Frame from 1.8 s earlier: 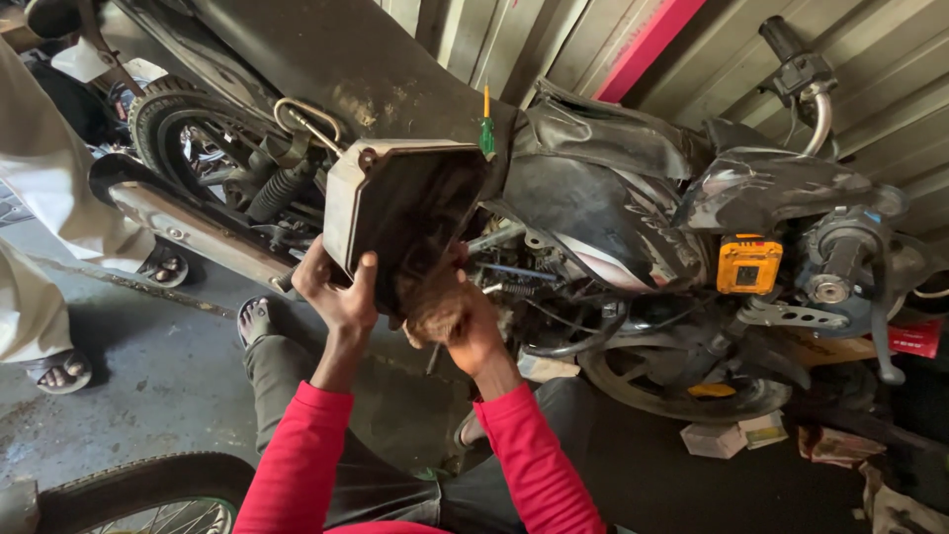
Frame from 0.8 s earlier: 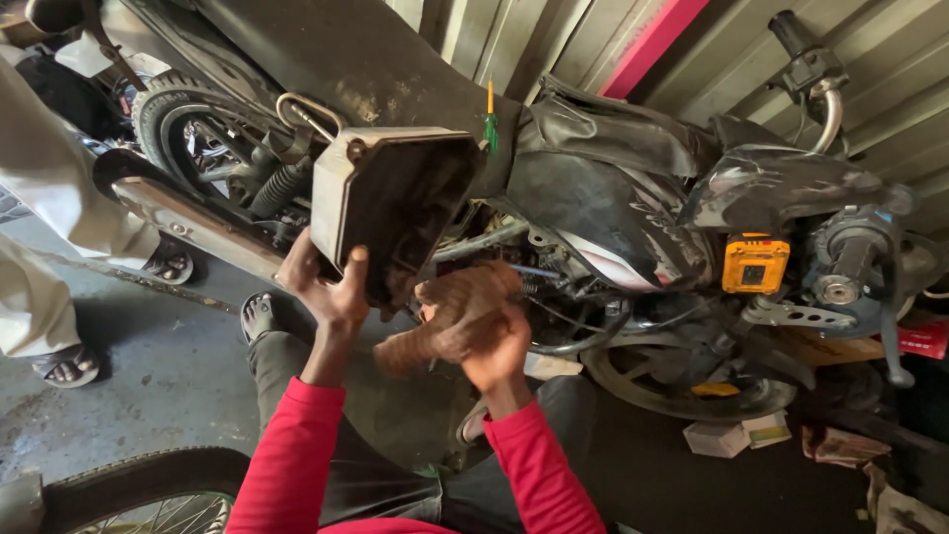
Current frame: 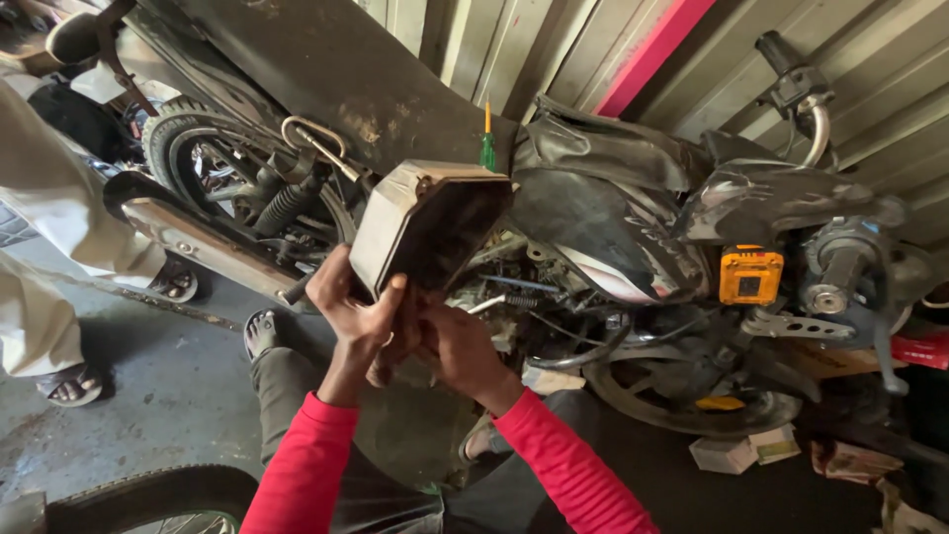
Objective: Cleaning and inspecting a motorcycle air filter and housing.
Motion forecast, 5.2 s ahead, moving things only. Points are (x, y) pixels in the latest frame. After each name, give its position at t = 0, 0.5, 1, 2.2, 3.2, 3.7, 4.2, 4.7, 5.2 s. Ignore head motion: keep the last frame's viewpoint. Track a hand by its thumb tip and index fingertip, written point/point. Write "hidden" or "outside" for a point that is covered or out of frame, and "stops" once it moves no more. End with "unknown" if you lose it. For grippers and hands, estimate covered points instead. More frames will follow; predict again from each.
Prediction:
grey plastic air filter cover: (430, 233) (423, 232) (427, 227) (402, 213) (434, 237) (432, 240) (421, 242) (403, 247) (430, 251)
dirty orange-brown rag: (403, 332) (407, 334) (404, 333) (472, 354) (422, 328) (409, 339) (409, 342) (504, 337) (449, 314)
left hand: (400, 271)/(359, 271) (389, 265)/(365, 266) (398, 260)/(371, 256) (364, 240)/(343, 237) (415, 275)/(369, 279) (404, 274)/(369, 277) (388, 269)/(366, 270) (364, 265)/(348, 263) (404, 286)/(365, 284)
right hand: (409, 343)/(415, 309) (417, 340)/(424, 323) (410, 338)/(415, 315) (443, 354)/(468, 337) (420, 336)/(417, 312) (417, 342)/(411, 330) (414, 355)/(417, 350) (472, 323)/(476, 306) (447, 314)/(460, 290)

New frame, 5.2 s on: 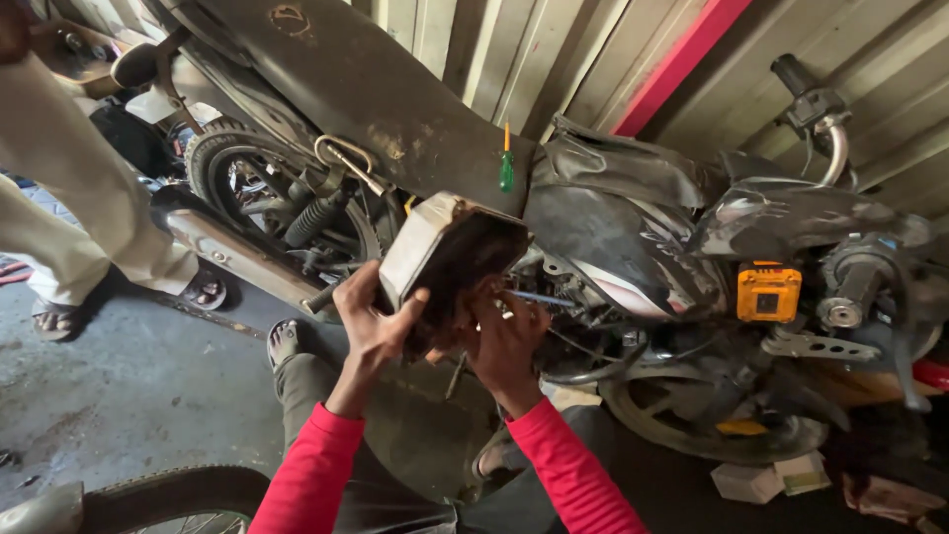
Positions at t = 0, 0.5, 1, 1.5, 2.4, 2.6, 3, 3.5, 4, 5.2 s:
grey plastic air filter cover: (448, 258) (449, 261) (441, 269) (435, 271) (430, 252) (448, 250) (450, 253) (439, 253) (432, 258) (438, 276)
dirty orange-brown rag: (464, 320) (453, 326) (442, 335) (443, 337) (484, 347) (423, 340) (420, 347) (409, 349) (401, 357) (522, 309)
left hand: (422, 291)/(386, 289) (415, 293)/(392, 280) (406, 300)/(383, 283) (400, 300)/(380, 287) (390, 274)/(373, 257) (415, 284)/(384, 279) (417, 287)/(387, 283) (407, 282)/(385, 276) (397, 284)/(380, 272) (405, 294)/(375, 286)
right hand: (463, 320)/(475, 297) (456, 326)/(464, 297) (437, 348)/(450, 304) (441, 346)/(445, 309) (493, 349)/(491, 320) (437, 345)/(438, 318) (434, 350)/(431, 333) (426, 354)/(422, 340) (419, 360)/(416, 341) (524, 304)/(536, 287)

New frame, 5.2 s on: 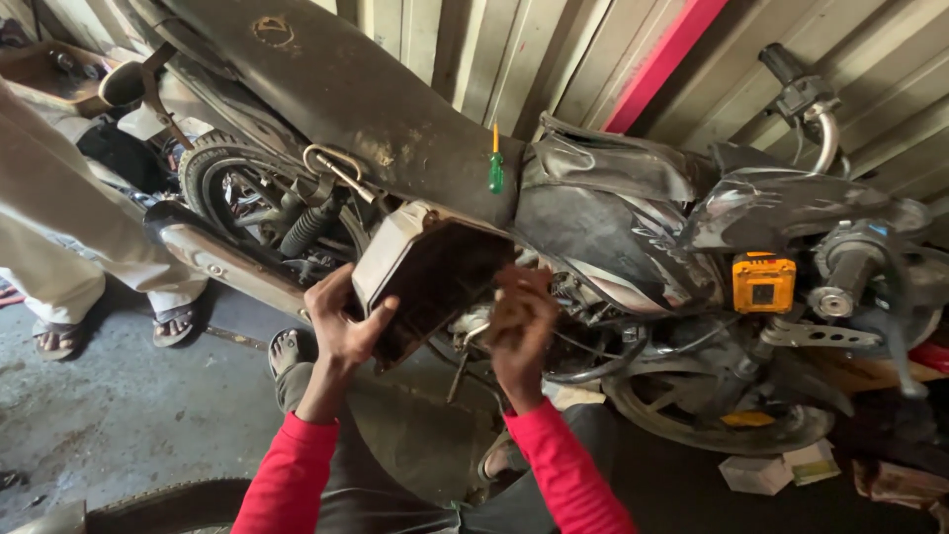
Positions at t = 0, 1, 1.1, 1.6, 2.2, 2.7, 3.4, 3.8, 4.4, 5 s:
grey plastic air filter cover: (427, 277) (437, 279) (436, 280) (432, 284) (439, 293) (435, 298) (439, 304) (437, 305) (437, 287) (440, 269)
dirty orange-brown rag: (515, 307) (471, 307) (467, 310) (491, 318) (504, 270) (490, 269) (478, 248) (523, 257) (481, 296) (466, 332)
left hand: (394, 296)/(365, 289) (418, 308)/(392, 294) (415, 309)/(392, 289) (411, 303)/(382, 293) (431, 325)/(389, 319) (430, 332)/(395, 319) (428, 342)/(393, 328) (423, 338)/(394, 323) (424, 323)/(387, 317) (430, 344)/(389, 325)
right hand: (516, 302)/(527, 285) (469, 294)/(487, 268) (468, 293)/(487, 266) (524, 289)/(507, 284) (492, 253)/(483, 232) (490, 246)/(488, 244) (506, 255)/(483, 233) (536, 233)/(536, 222) (520, 246)/(503, 243) (471, 294)/(482, 268)

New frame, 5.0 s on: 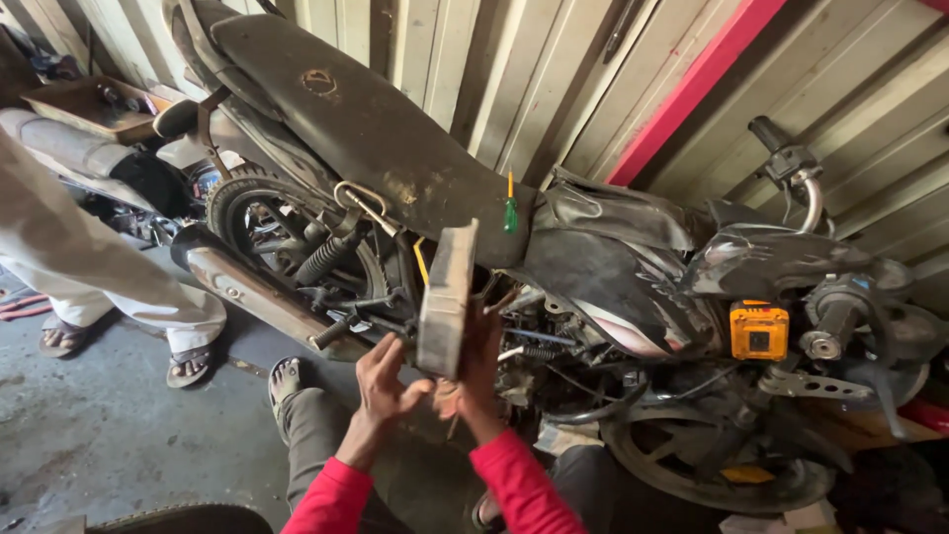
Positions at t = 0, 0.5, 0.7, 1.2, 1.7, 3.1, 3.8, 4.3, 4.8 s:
grey plastic air filter cover: (448, 301) (467, 364) (474, 388) (476, 345) (459, 340) (460, 331) (462, 348) (475, 352) (463, 349)
dirty orange-brown rag: (469, 363) (463, 326) (485, 322) (543, 313) (491, 321) (494, 330) (499, 343) (565, 312) (500, 326)
left hand: (436, 371)/(397, 351) (460, 310)/(451, 289) (474, 373)/(475, 349) (463, 336)/(444, 339) (464, 317)/(447, 333) (473, 335)/(457, 347) (469, 349)/(453, 352) (467, 356)/(445, 362) (465, 349)/(441, 357)
right hand: (476, 327)/(487, 303) (485, 341)/(472, 320) (478, 352)/(464, 328) (554, 302)/(556, 289) (479, 346)/(491, 344) (490, 325)/(495, 331) (508, 313)/(518, 328) (606, 283)/(590, 287) (503, 326)/(497, 313)

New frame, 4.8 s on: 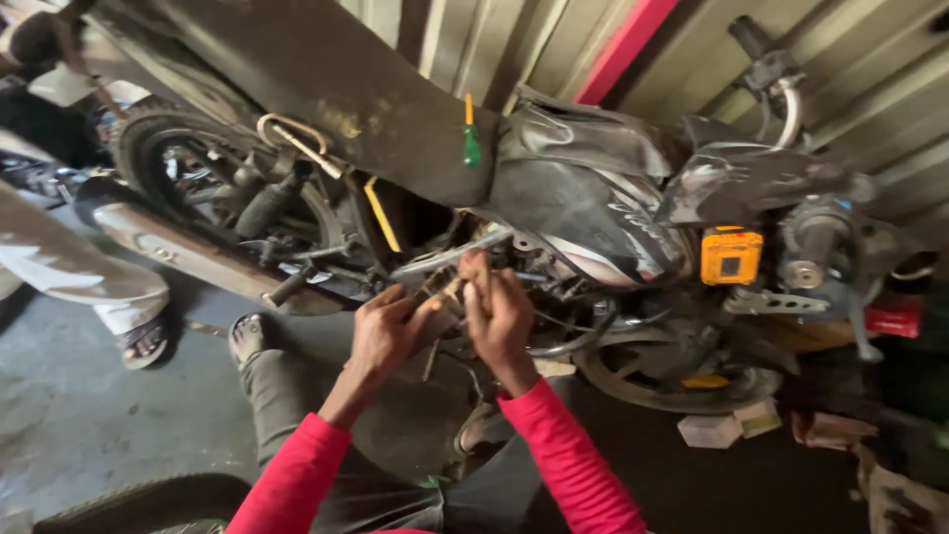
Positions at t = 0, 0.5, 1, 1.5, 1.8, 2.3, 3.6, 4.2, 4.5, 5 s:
grey plastic air filter cover: (436, 307) (431, 289) (432, 295) (429, 311) (436, 305) (437, 288) (427, 272) (421, 270) (420, 276) (406, 285)
dirty orange-brown rag: (474, 282) (472, 277) (476, 276) (473, 287) (477, 285) (473, 294) (475, 292) (473, 319) (467, 325) (448, 374)
left hand: (438, 307)/(412, 318) (428, 301)/(405, 315) (427, 302)/(404, 311) (430, 296)/(417, 298) (438, 297)/(424, 299) (439, 292)/(415, 302) (448, 281)/(429, 300) (437, 278)/(429, 289) (439, 275)/(432, 298) (421, 270)/(430, 302)
right hand: (477, 282)/(470, 268) (462, 298)/(472, 287) (467, 296)/(477, 273) (469, 311)/(482, 285) (476, 304)/(474, 291) (465, 291)/(471, 287) (462, 284)/(474, 268) (474, 275)/(494, 285) (465, 269)/(472, 263) (437, 319)/(444, 303)

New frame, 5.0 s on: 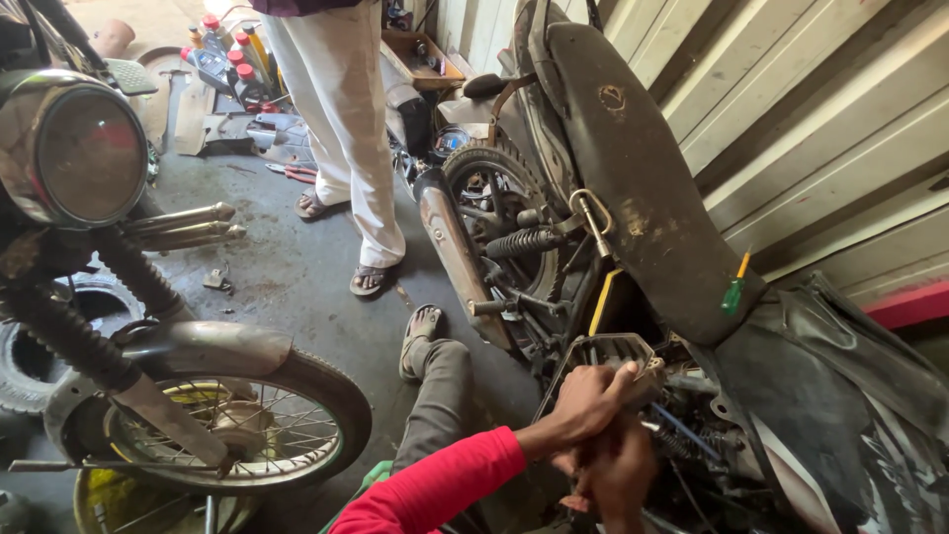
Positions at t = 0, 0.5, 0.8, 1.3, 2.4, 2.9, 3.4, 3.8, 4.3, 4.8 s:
grey plastic air filter cover: (608, 371) (618, 398) (608, 385) (610, 398) (575, 460) (561, 424) (572, 406) (599, 438) (612, 447) (618, 428)
dirty orange-brown rag: (584, 472) (583, 481) (583, 487) (589, 475) (668, 439) (585, 499) (594, 497) (686, 468) (686, 457) (717, 493)
left hand: (634, 368)/(614, 399) (612, 385)/(604, 417) (589, 363)/(589, 404) (600, 386)/(586, 414) (563, 460)/(529, 445) (514, 375)/(513, 396) (502, 361)/(542, 354) (518, 344)/(525, 368) (621, 411)/(597, 404) (597, 416)/(574, 436)
right hand: (607, 418)/(620, 410) (609, 422)/(613, 416) (611, 427)/(615, 423) (591, 458)/(601, 453) (651, 444)/(655, 433) (623, 477)/(607, 467) (638, 461)/(630, 430) (705, 480)/(713, 450) (696, 474)/(729, 449) (747, 512)/(739, 486)

